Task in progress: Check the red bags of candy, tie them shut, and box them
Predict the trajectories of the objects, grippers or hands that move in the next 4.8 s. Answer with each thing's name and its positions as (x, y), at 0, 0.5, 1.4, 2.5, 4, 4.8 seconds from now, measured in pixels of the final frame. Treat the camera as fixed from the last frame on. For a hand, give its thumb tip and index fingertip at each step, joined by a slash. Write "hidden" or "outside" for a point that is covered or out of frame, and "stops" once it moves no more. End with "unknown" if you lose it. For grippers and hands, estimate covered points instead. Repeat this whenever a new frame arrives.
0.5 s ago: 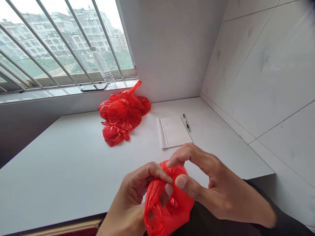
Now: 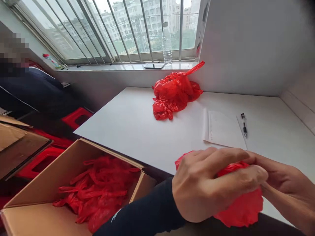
red plastic bag of candy: (235, 197) (218, 174) (211, 166) (208, 166) (112, 224) (112, 224)
left hand: (246, 176)/(260, 172) (177, 160)/(182, 154) (205, 173)/(214, 155) (200, 168)/(213, 154) (121, 203)/(123, 200) (187, 189)/(179, 194)
right hand: (242, 172)/(228, 154) (239, 160)/(237, 158) (213, 169)/(207, 164) (213, 168)/(206, 160) (204, 200)/(194, 184) (186, 224)/(180, 200)

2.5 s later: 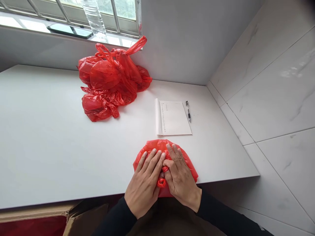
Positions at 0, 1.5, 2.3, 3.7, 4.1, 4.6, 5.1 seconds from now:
red plastic bag of candy: (165, 164) outside outside outside outside outside hidden
small knotted red bag of candy: (98, 107) (98, 107) (98, 107) (88, 115) (114, 167) outside outside
left hand: (156, 176)/(167, 156) outside (143, 216)/(135, 225) (82, 201)/(99, 193) (120, 174)/(122, 157) outside outside
right hand: (168, 171)/(161, 164) (163, 217)/(148, 210) outside/(136, 233) (109, 135)/(106, 132) (157, 171)/(154, 164) (169, 168)/(169, 163) (168, 167)/(169, 163)

